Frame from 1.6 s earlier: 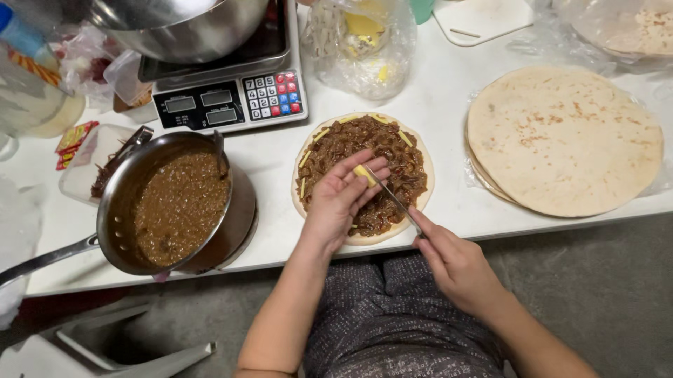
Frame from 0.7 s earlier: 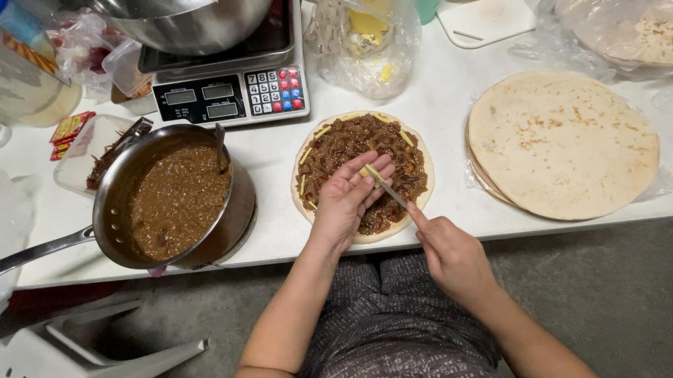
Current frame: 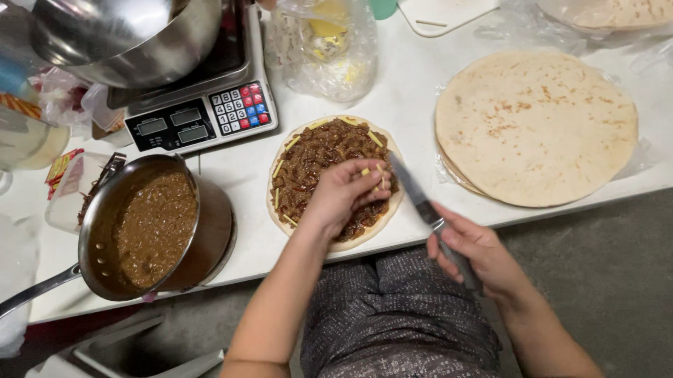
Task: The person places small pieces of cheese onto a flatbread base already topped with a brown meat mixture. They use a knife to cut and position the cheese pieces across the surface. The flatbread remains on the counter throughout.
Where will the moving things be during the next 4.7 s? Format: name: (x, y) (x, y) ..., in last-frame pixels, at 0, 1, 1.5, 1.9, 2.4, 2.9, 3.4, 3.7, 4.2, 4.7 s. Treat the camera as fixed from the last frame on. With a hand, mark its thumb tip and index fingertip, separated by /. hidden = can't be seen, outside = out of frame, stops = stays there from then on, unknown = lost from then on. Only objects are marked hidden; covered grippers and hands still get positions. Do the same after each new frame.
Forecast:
kitchen knife: (431, 217) (435, 223) (358, 227) (357, 223) (382, 241) (435, 234) (450, 233) (420, 239) (366, 234) (360, 237)
small yellow cheese piece: (366, 172) (347, 163) (324, 185) (325, 185) (332, 191) (355, 194) (365, 188) (346, 188) (336, 193) (330, 199)
left hand: (377, 172)/(384, 165) (357, 164)/(361, 149) (321, 189)/(329, 167) (323, 190)/(329, 166) (334, 195)/(342, 177) (366, 202)/(364, 189) (377, 190)/(372, 182) (344, 186)/(350, 170) (324, 197)/(331, 175) (319, 199)/(327, 178)
right hand: (447, 231)/(431, 202) (444, 241)/(434, 207) (374, 255)/(361, 221) (374, 254)/(359, 220) (396, 260)/(385, 227) (448, 250)/(437, 217) (463, 247)/(450, 215) (431, 261)/(422, 226) (380, 261)/(369, 226) (375, 266)/(363, 232)

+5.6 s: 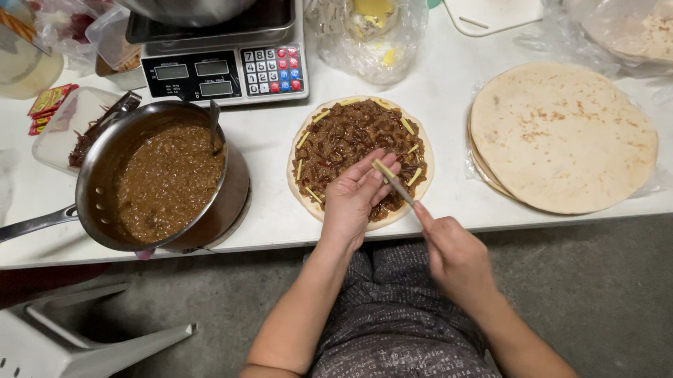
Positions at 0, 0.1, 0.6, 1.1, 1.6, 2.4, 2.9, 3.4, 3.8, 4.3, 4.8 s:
kitchen knife: (412, 205) (429, 202) (465, 216) (461, 220) (428, 241) (462, 224) (475, 168) (455, 125) outside outside outside
small yellow cheese piece: (382, 169) (378, 168) (390, 181) (402, 194) stops
thin yellow cheese strip: hidden (403, 162) (432, 159) (406, 171) (378, 183) (376, 204) stops
clear plastic bag of cheese: (370, 36) (370, 36) (370, 36) (370, 36) (370, 36) (370, 36) (370, 36) (373, 0) outside stops
left hand: (379, 170)/(383, 151) (382, 172)/(387, 152) (402, 199)/(406, 192) (392, 186)/(398, 173) (379, 190)/(384, 180) (364, 199)/(373, 184) (370, 67)/(366, 61) (365, 11)/(372, 5) outside outside outside
right hand: (428, 234)/(417, 205) (437, 231)/(432, 203) (468, 238)/(467, 203) (467, 244)/(463, 208) (444, 258)/(425, 224) (477, 245)/(464, 210) (485, 187)/(480, 153) (461, 145)/(455, 139) outside outside outside

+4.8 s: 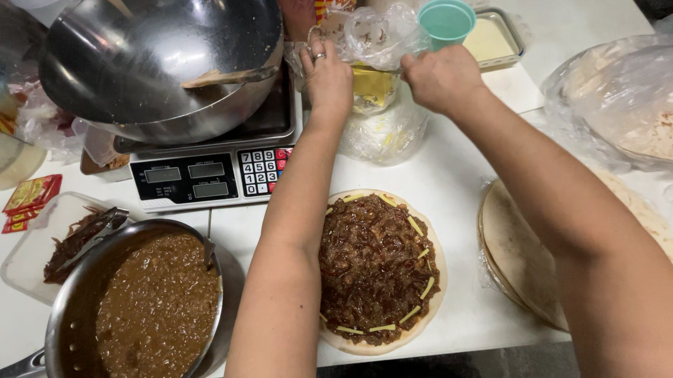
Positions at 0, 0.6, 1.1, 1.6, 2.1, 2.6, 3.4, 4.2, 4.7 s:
kitchen knife: (400, 71) (398, 76) (401, 93) (401, 107) (397, 111) (407, 88) (425, 84) (409, 135) (403, 128)
yellow cheese chunk: hidden hidden hidden hidden hidden (378, 92) (366, 95) (367, 102) (359, 110)
left hand: (340, 72)/(334, 65) (339, 76)/(335, 68) (347, 81)/(350, 67) (360, 85)/(364, 77) (364, 85)/(367, 79) (367, 96)/(371, 89) (369, 99)/(363, 92) (376, 90)/(375, 85) (365, 99)/(368, 94)
right hand: (407, 77)/(416, 70) (407, 81)/(418, 74) (406, 96)/(416, 92) (402, 109)/(409, 109) (394, 110)/(399, 107) (404, 99)/(424, 90) (425, 90)/(438, 94) (411, 149)/(425, 148) (407, 134)/(401, 150)

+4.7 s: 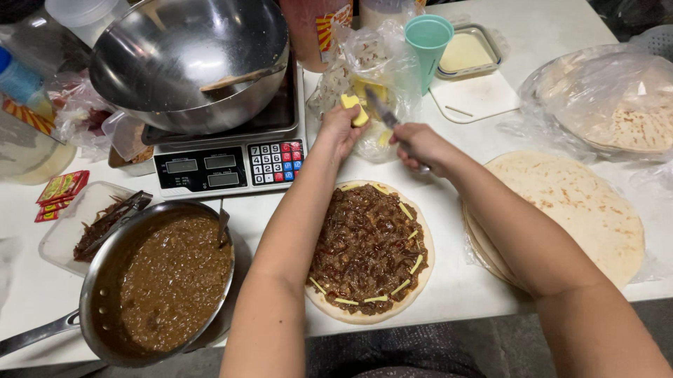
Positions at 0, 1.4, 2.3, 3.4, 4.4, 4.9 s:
kitchen knife: (392, 123) (400, 129) (422, 187) (405, 342) (401, 336) (417, 307)
yellow cheese chunk: (354, 109) (364, 108) (350, 187) (350, 315) (352, 304) (370, 285)
left hand: (359, 100)/(363, 96) (365, 116)/(364, 100) (353, 195)/(353, 173) (362, 321)/(357, 293) (359, 316)/(354, 282) (380, 296)/(379, 262)
right hand: (396, 128)/(391, 142) (417, 146)/(402, 122) (435, 203)/(429, 192) (428, 371)/(412, 346) (423, 364)/(407, 335) (437, 334)/(422, 306)

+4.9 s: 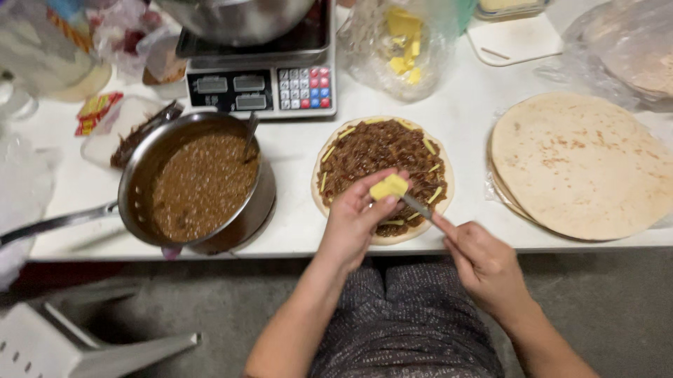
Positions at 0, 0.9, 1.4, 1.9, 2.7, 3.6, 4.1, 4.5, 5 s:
kitchen knife: (430, 215) (478, 234) (434, 246) (433, 210) (442, 224) (456, 221) (431, 240) (417, 237) (411, 240)
yellow cheese chunk: (387, 189) (464, 164) (382, 194) (368, 187) (372, 198) (364, 194) (380, 188) (379, 195) (374, 201)
left hand: (395, 197)/(397, 170) (435, 150)/(454, 137) (379, 197)/(388, 177) (379, 190)/(376, 167) (404, 202)/(383, 192) (383, 194)/(371, 189) (381, 191)/(386, 171) (383, 200)/(385, 180) (377, 206)/(380, 187)
right hand: (447, 242)/(436, 213) (500, 245)/(472, 225) (457, 252)/(432, 241) (445, 238)/(442, 210) (454, 252)/(450, 224) (464, 252)/(464, 224) (440, 266)/(435, 230) (431, 268)/(425, 238) (426, 272)/(418, 241)

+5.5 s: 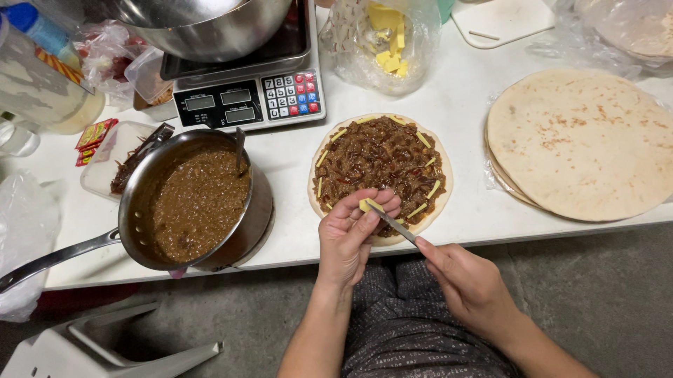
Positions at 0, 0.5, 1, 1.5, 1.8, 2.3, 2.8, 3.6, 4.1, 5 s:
kitchen knife: (411, 238) (414, 230) (423, 254) (425, 249) (459, 228) (480, 230) (480, 231) (412, 233) (407, 237) (404, 237)
yellow cheese chunk: (368, 205) (368, 204) (362, 208) (361, 205) (348, 173) hidden hidden (369, 197) (367, 201) (364, 205)
thin yellow cheese strip: (375, 205) (376, 203) (373, 187) (371, 174) (369, 167) (363, 150) (357, 135) stops
left hand: (374, 212)/(375, 192) (374, 210)/(376, 188) (373, 209)/(380, 193) (373, 204)/(377, 197) (362, 175)/(366, 164) (342, 135)/(350, 131) (359, 126)/(357, 119) (377, 200)/(383, 172) (371, 205)/(375, 175) (369, 211)/(371, 178)
right hand: (430, 268)/(418, 239) (432, 256)/(418, 229) (442, 263)/(418, 243) (446, 256)/(422, 241) (475, 242)/(456, 218) (496, 241)/(479, 216) (496, 244)/(479, 219) (429, 263)/(418, 231) (425, 267)/(414, 236) (422, 267)/(410, 235)

